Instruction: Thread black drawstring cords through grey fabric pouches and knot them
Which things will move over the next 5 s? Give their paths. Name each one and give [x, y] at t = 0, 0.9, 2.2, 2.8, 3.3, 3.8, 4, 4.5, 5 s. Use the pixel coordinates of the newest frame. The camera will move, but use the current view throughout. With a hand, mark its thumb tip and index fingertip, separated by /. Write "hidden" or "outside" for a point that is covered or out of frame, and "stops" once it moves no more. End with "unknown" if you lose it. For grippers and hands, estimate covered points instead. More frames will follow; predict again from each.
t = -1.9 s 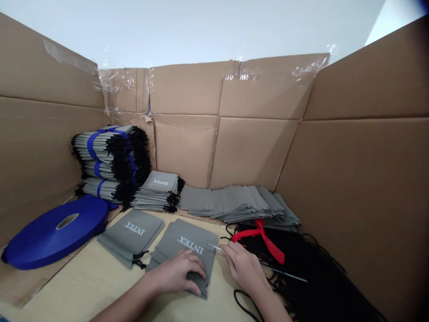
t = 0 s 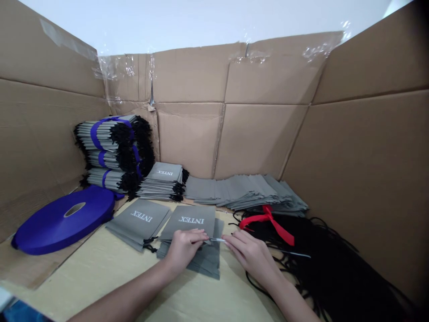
metal threading needle with white tip: [260, 248] [258, 249] [262, 260] [252, 255] [229, 250] [222, 242] [217, 222] [212, 220] [212, 221]
grey INTEX fabric pouch: [191, 225] [192, 225] [194, 231] [193, 231] [193, 233] [199, 230] [211, 218] [210, 221] [210, 222]
left hand: [205, 238]/[211, 240] [200, 235]/[209, 235] [210, 247]/[216, 246] [209, 247]/[215, 247] [212, 251]/[217, 252] [204, 238]/[208, 231] [186, 215]/[188, 214] [181, 213]/[183, 217] [183, 213]/[184, 216]
right hand: [228, 243]/[222, 240] [227, 243]/[221, 237] [220, 250]/[213, 248] [228, 247]/[225, 251] [223, 253]/[214, 246] [233, 243]/[220, 238] [246, 230]/[238, 231] [239, 229]/[237, 232] [239, 228]/[237, 231]

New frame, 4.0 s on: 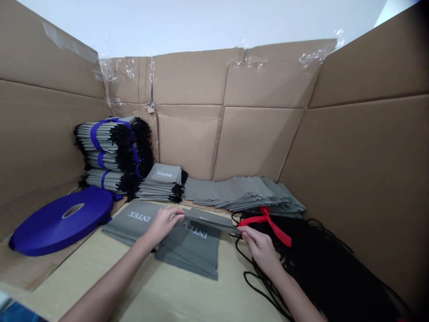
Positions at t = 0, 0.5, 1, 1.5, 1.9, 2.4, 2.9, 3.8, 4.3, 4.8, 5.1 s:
metal threading needle with white tip: [216, 224] [211, 221] [211, 223] [214, 227] [218, 224] [222, 217] [217, 221] [230, 230] [249, 208] [219, 222] [217, 224]
grey INTEX fabric pouch: [209, 220] [209, 223] [209, 224] [211, 224] [216, 224] [221, 218] [218, 224] [201, 229] [180, 218] [185, 227] [188, 235]
black drawstring cord: hidden hidden hidden hidden [257, 291] [269, 296] [255, 284] [227, 276] [217, 267] stops
left hand: [185, 216]/[187, 215] [180, 215]/[182, 219] [182, 215]/[183, 218] [186, 222]/[186, 224] [185, 219]/[186, 207] [261, 285]/[253, 275] [222, 252]/[222, 256] [182, 212]/[172, 222] [169, 207]/[171, 203] unknown
right hand: [244, 232]/[236, 232] [237, 231]/[235, 234] [238, 229]/[235, 232] [239, 229]/[238, 233] [243, 228]/[239, 230] [247, 228]/[247, 231] [241, 230]/[248, 245] [238, 234]/[252, 250] [271, 228]/[263, 225] [247, 235]/[239, 231] [241, 237]/[233, 233]

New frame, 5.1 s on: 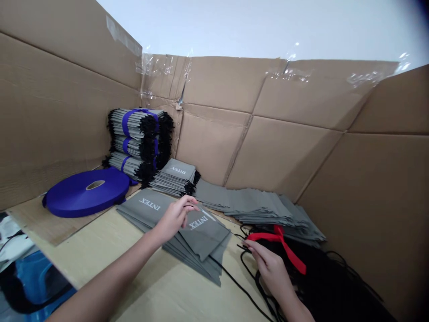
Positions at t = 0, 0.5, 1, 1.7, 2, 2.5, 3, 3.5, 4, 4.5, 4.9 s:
metal threading needle with white tip: [229, 230] [228, 235] [225, 241] [231, 256] [238, 291] [307, 291] [300, 288] [297, 292] [279, 285] [274, 286] [276, 286]
grey INTEX fabric pouch: [204, 232] [204, 232] [204, 232] [204, 232] [204, 232] [212, 235] [207, 230] [208, 230] [214, 226] [222, 221] [225, 221]
black drawstring cord: [228, 275] [232, 278] [232, 278] [235, 281] [201, 280] [235, 275] [232, 270] [229, 270] [222, 278] [223, 276] [223, 275]
left hand: [191, 206]/[196, 205] [194, 210]/[201, 209] [197, 208]/[199, 215] [206, 225]/[204, 231] [226, 249]/[220, 261] [233, 243]/[224, 229] [221, 231]/[220, 230] [225, 230]/[223, 234] [218, 241]/[223, 248] [218, 243]/[225, 244] [217, 241]/[226, 244]
right hand: [252, 249]/[242, 243] [249, 252]/[238, 248] [246, 254]/[233, 249] [238, 259]/[228, 247] [208, 272]/[203, 264] [263, 241]/[262, 238] [254, 243]/[251, 243] [250, 246]/[248, 249] [234, 252]/[232, 255] [234, 251]/[229, 256] [235, 252]/[228, 251]

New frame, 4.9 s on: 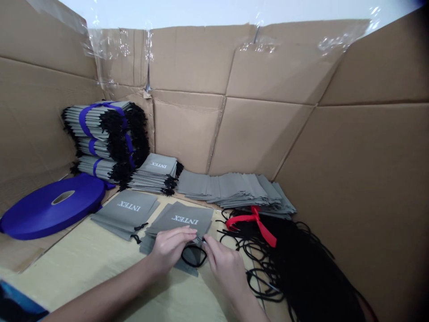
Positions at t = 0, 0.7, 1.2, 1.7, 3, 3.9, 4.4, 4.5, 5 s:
metal threading needle with white tip: [243, 267] [244, 267] [240, 254] [215, 235] [217, 225] [202, 225] [205, 223] [205, 225] [209, 221]
grey INTEX fabric pouch: [184, 224] [181, 223] [177, 221] [166, 214] [186, 216] [198, 222] [201, 223] [202, 224] [207, 223]
black drawstring cord: [196, 266] [197, 266] [202, 256] [198, 249] [214, 243] [222, 243] stops
left hand: [188, 236]/[196, 238] [190, 241]/[198, 239] [189, 232]/[193, 234] [184, 227]/[189, 229] [166, 207]/[166, 209] [173, 214]/[172, 217] [176, 212]/[173, 212] [174, 215]/[172, 215] [163, 215]/[165, 217]
right hand: [206, 244]/[203, 242] [206, 244]/[203, 245] [212, 240]/[213, 248] [223, 238]/[220, 244] [240, 230]/[231, 229] [229, 226]/[226, 231] [231, 225]/[228, 228] [232, 225]/[229, 228] [237, 224]/[234, 227]

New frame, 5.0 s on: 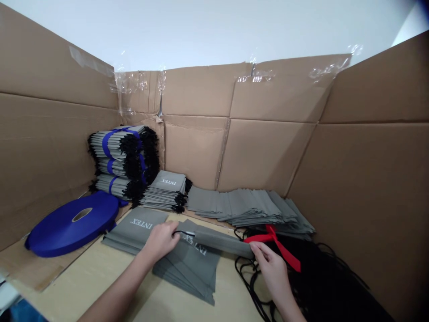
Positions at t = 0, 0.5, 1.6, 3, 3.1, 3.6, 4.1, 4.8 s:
metal threading needle with white tip: [221, 241] [220, 241] [230, 236] [222, 240] [222, 241] [222, 242] [219, 246] [218, 245]
grey INTEX fabric pouch: [221, 242] [217, 241] [226, 241] [221, 246] [221, 247] [221, 249] [219, 251] [215, 250]
black drawstring cord: [240, 266] [240, 264] [251, 274] [230, 266] [230, 267] [231, 269] [230, 272] [226, 271]
black drawstring cord: hidden hidden [259, 304] [227, 276] [227, 277] [227, 280] [228, 282] [230, 276]
left hand: [175, 234]/[176, 236] [182, 230]/[186, 229] [246, 303]/[244, 301] [189, 232]/[191, 235] [189, 233]/[192, 236] [189, 232]/[189, 238] [189, 234]/[188, 236] [184, 232]/[184, 218]
right hand: [252, 245]/[248, 248] [249, 244]/[245, 248] [253, 243]/[253, 254] [247, 245]/[248, 255] [247, 245]/[248, 255] [247, 245]/[250, 259] [244, 248]/[246, 258] [243, 246]/[248, 262]

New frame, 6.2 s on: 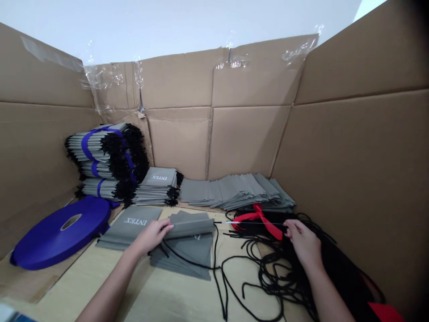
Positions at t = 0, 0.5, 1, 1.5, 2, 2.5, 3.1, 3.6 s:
metal threading needle with white tip: [257, 223] [254, 236] [258, 235] [254, 237] [256, 237] [249, 231] [245, 235] [250, 235]
black drawstring cord: [216, 246] [218, 251] [222, 252] [220, 256] [220, 257] [211, 254] [204, 255] [204, 255]
black drawstring cord: [204, 267] [202, 267] [202, 267] [201, 264] [208, 266] [203, 264] [211, 264] [212, 264]
left hand: [173, 225]/[168, 234] [176, 228]/[171, 237] [177, 229]/[171, 238] [177, 233]/[173, 236] [202, 243]/[210, 240] [202, 234]/[196, 240] [201, 235]/[196, 245] [202, 236]/[196, 245]
right hand: [288, 222]/[283, 226] [261, 220]/[263, 212] [224, 233]/[223, 239] [228, 232]/[226, 244] [232, 239]/[231, 244] [229, 233]/[225, 238] stops

